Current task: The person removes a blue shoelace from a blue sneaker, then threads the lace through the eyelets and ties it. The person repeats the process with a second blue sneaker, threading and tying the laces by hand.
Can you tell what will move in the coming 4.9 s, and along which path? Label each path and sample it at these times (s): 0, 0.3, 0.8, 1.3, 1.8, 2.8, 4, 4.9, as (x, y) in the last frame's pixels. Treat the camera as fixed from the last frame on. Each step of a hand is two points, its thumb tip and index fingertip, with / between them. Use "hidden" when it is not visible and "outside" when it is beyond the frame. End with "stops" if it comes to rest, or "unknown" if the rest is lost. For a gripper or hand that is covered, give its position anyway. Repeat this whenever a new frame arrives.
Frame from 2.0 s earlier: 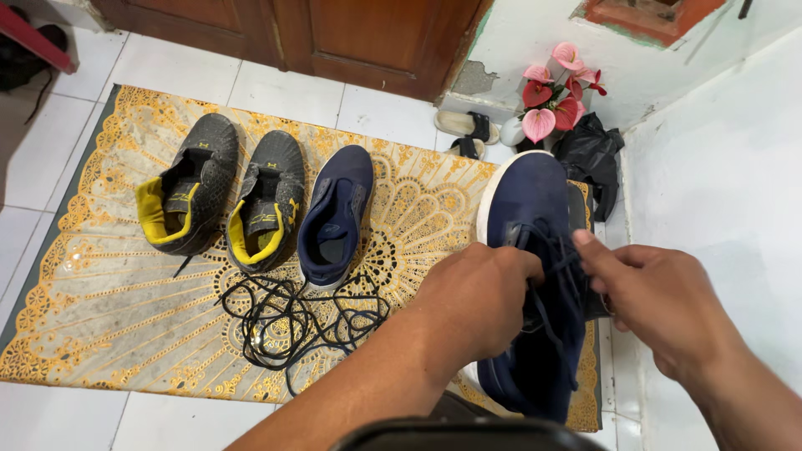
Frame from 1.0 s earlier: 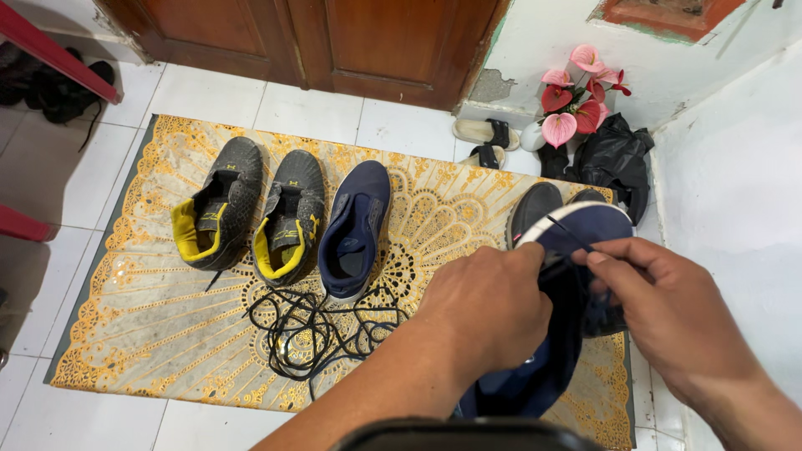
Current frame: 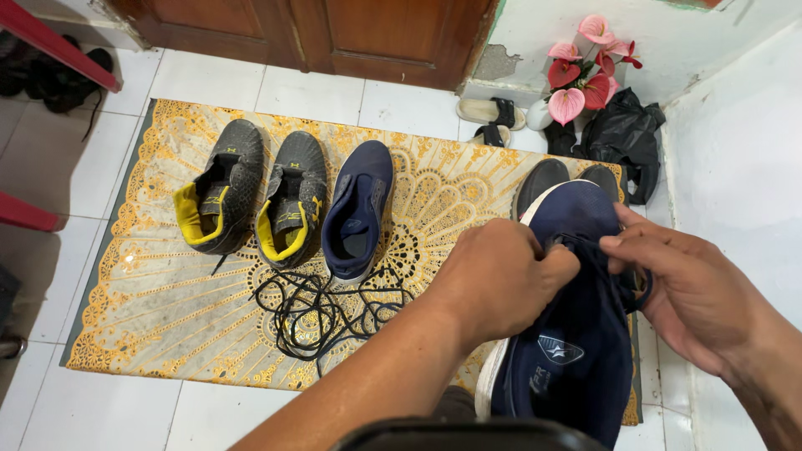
navy blue sneaker with white sole: (570, 319) (580, 324) (597, 331) (602, 335) (597, 335) (581, 327) (580, 332) (580, 343)
blue shoelace: (604, 257) (609, 263) (629, 270) (613, 275) (601, 271) (577, 266) (592, 276) (545, 276)
left hand: (569, 259)/(534, 283) (581, 267)/(549, 264) (590, 281)/(571, 293) (595, 283)/(577, 295) (570, 292)/(557, 294) (566, 274)/(545, 291) (567, 281)/(564, 294) (503, 240)/(509, 254)
right hand: (623, 244)/(608, 250) (616, 242)/(592, 250) (644, 246)/(634, 226) (633, 286)/(635, 278) (615, 287)/(626, 283) (594, 275)/(591, 272) (632, 308)/(676, 261) (608, 330)/(583, 298)

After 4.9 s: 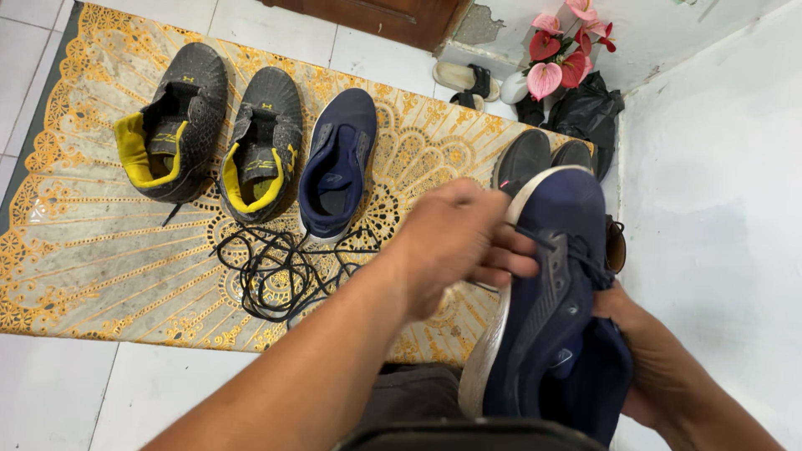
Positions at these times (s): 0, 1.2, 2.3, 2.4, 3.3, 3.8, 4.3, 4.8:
navy blue sneaker with white sole: (555, 307) (522, 308) (515, 327) (501, 324) (502, 310) (520, 309) (542, 234) (550, 232)
blue shoelace: (539, 241) (483, 253) (469, 272) (486, 268) (507, 265) (528, 262) (487, 181) (514, 179)
left hand: (501, 202)/(503, 218) (437, 255)/(407, 241) (461, 242)/(464, 258) (480, 235)/(446, 242) (494, 245)/(450, 235) (517, 230)/(456, 243) (379, 203)/(349, 223) (491, 178)/(472, 190)
right hand: (585, 294)/(558, 266) (542, 289)/(610, 249) (532, 302)/(567, 252) (527, 306)/(561, 258) (623, 242)/(647, 206) (539, 290)/(519, 265) (570, 205)/(528, 200) (578, 207)/(537, 202)

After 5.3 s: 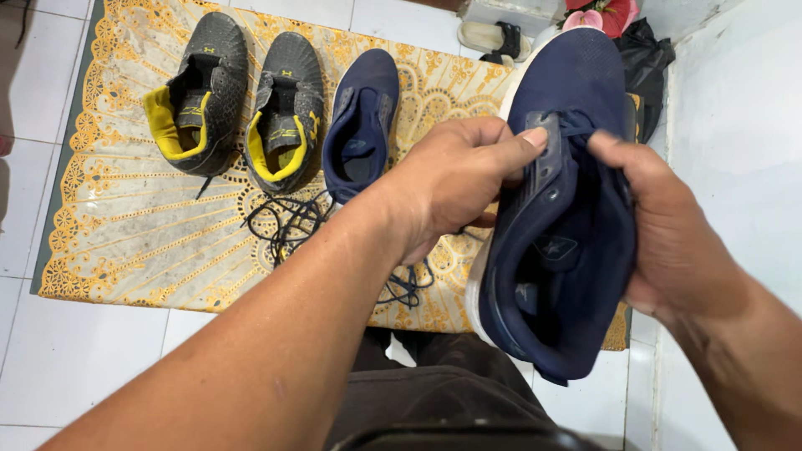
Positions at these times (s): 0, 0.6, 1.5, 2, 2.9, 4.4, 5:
navy blue sneaker with white sole: (564, 203) (577, 177) (572, 154) (576, 146) (598, 143) (575, 140) (589, 136)
blue shoelace: (570, 128) (593, 118) (587, 74) (587, 68) (542, 92) (596, 64) (635, 70)
left hand: (547, 135)/(522, 176) (527, 105)/(512, 137) (525, 83)/(511, 116) (535, 68)/(521, 106) (458, 126)/(427, 167) (587, 85)/(575, 76) (613, 72)/(600, 68)
right hand: (605, 142)/(545, 158) (681, 131)/(593, 147) (619, 144)/(624, 133) (657, 116)/(610, 143) (642, 145)/(664, 123) (614, 123)/(629, 101) (620, 123)/(678, 85)

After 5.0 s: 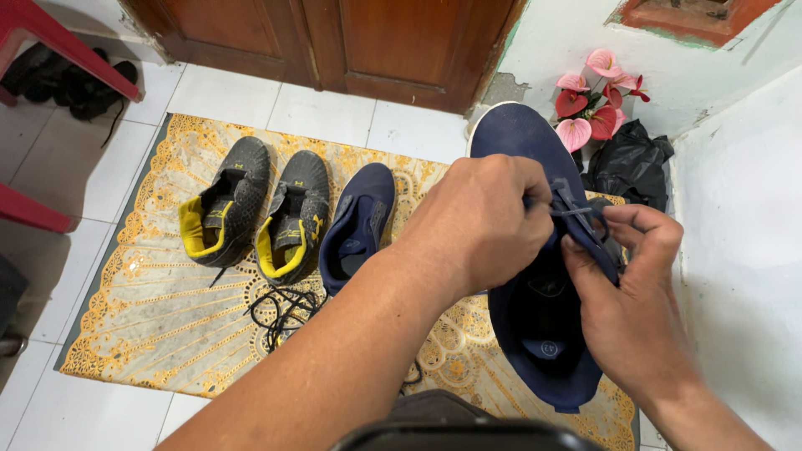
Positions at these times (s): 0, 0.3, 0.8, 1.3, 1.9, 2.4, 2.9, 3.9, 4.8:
navy blue sneaker with white sole: (546, 253) (548, 253) (538, 259) (536, 261) (530, 253) (524, 258) (527, 253) (520, 279) (488, 314)
blue shoelace: (564, 210) (555, 201) (563, 214) (570, 220) (574, 205) (427, 239) (423, 241) (416, 246) (520, 286)
left hand: (543, 213)/(540, 206) (545, 207)/(545, 194) (549, 219)/(540, 220) (554, 214)/(552, 213) (571, 204)/(554, 213) (562, 216)/(553, 228) (581, 201)/(571, 216) (550, 231)/(543, 231) (517, 288)/(511, 276)
right hand: (569, 245)/(616, 214) (571, 244)/(614, 220) (566, 244)/(595, 229) (545, 252)/(589, 220) (567, 236)/(580, 217) (571, 242)/(573, 225) (590, 230)/(586, 213) (594, 241)/(564, 238) (543, 285)/(526, 289)

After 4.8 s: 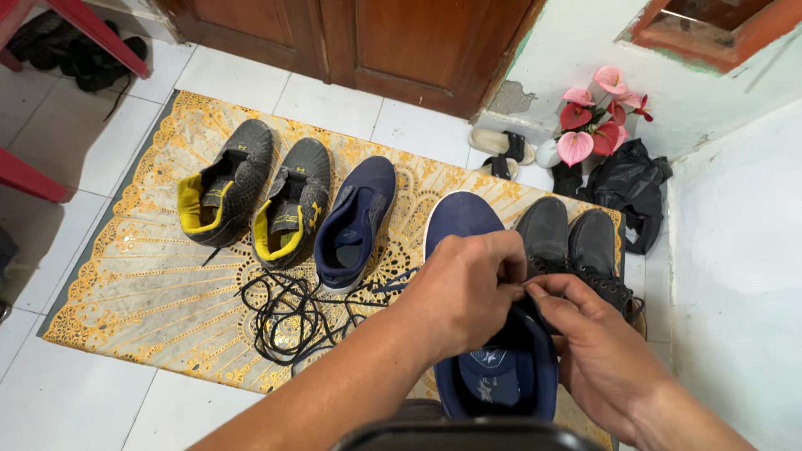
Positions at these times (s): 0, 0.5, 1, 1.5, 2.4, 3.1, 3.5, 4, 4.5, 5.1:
navy blue sneaker with white sole: (489, 313) (491, 314) (474, 325) (470, 338) (493, 242) (500, 250) (497, 245) (491, 235) (521, 247) (467, 197)
blue shoelace: (524, 287) (520, 292) (499, 288) (492, 296) (506, 209) (510, 216) (508, 211) (518, 227) (549, 220) (532, 210)
left hand: (521, 288)/(516, 276) (480, 286)/(439, 234) (443, 333)/(376, 256) (440, 342)/(395, 355) (449, 259)/(431, 268) (465, 265)/(450, 273) (466, 263)/(449, 270) (459, 252)/(441, 261) (478, 250)/(462, 257) (434, 218)/(419, 224)
right hand: (545, 289)/(528, 292) (542, 298)/(528, 298) (546, 300)/(532, 300) (550, 315)/(534, 316) (583, 311)/(579, 323) (543, 264)/(546, 250) (540, 268)/(545, 264) (566, 329)/(583, 338) (586, 283)/(583, 269) (639, 282)/(626, 308)

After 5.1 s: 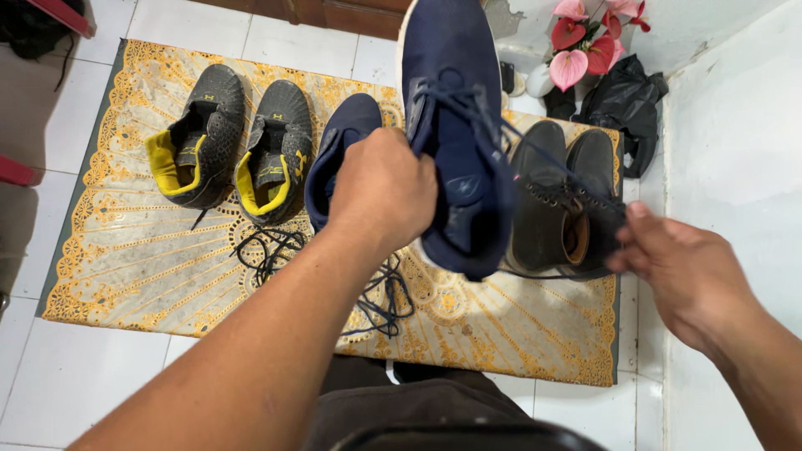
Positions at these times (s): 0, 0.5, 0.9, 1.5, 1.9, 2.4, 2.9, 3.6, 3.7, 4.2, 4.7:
navy blue sneaker with white sole: (456, 132) (426, 138) (476, 150) (510, 203) (532, 195) (534, 202) (546, 213) (550, 229) (553, 242) (548, 255) (558, 257)
blue shoelace: (526, 144) (625, 118) (617, 124) (705, 153) (563, 163) (559, 155) (558, 168) (589, 179) (581, 191) (577, 208) (597, 199)
left hand: (422, 158)/(406, 167) (396, 158)/(379, 169) (439, 169)/(420, 177) (465, 226)/(459, 133) (492, 215)/(483, 114) (501, 218)/(493, 113) (511, 222)/(503, 121) (519, 220)/(505, 191) (522, 230)/(508, 209) (572, 218)/(515, 242) (566, 209)/(542, 224)
right hand: (640, 209)/(626, 237) outside outside (755, 88)/(740, 39) (614, 154)/(614, 141) (580, 188)/(605, 160) (578, 173)/(570, 164) (617, 155)/(609, 152) (604, 178)/(590, 174) (594, 211)/(580, 211) (627, 188)/(623, 185)

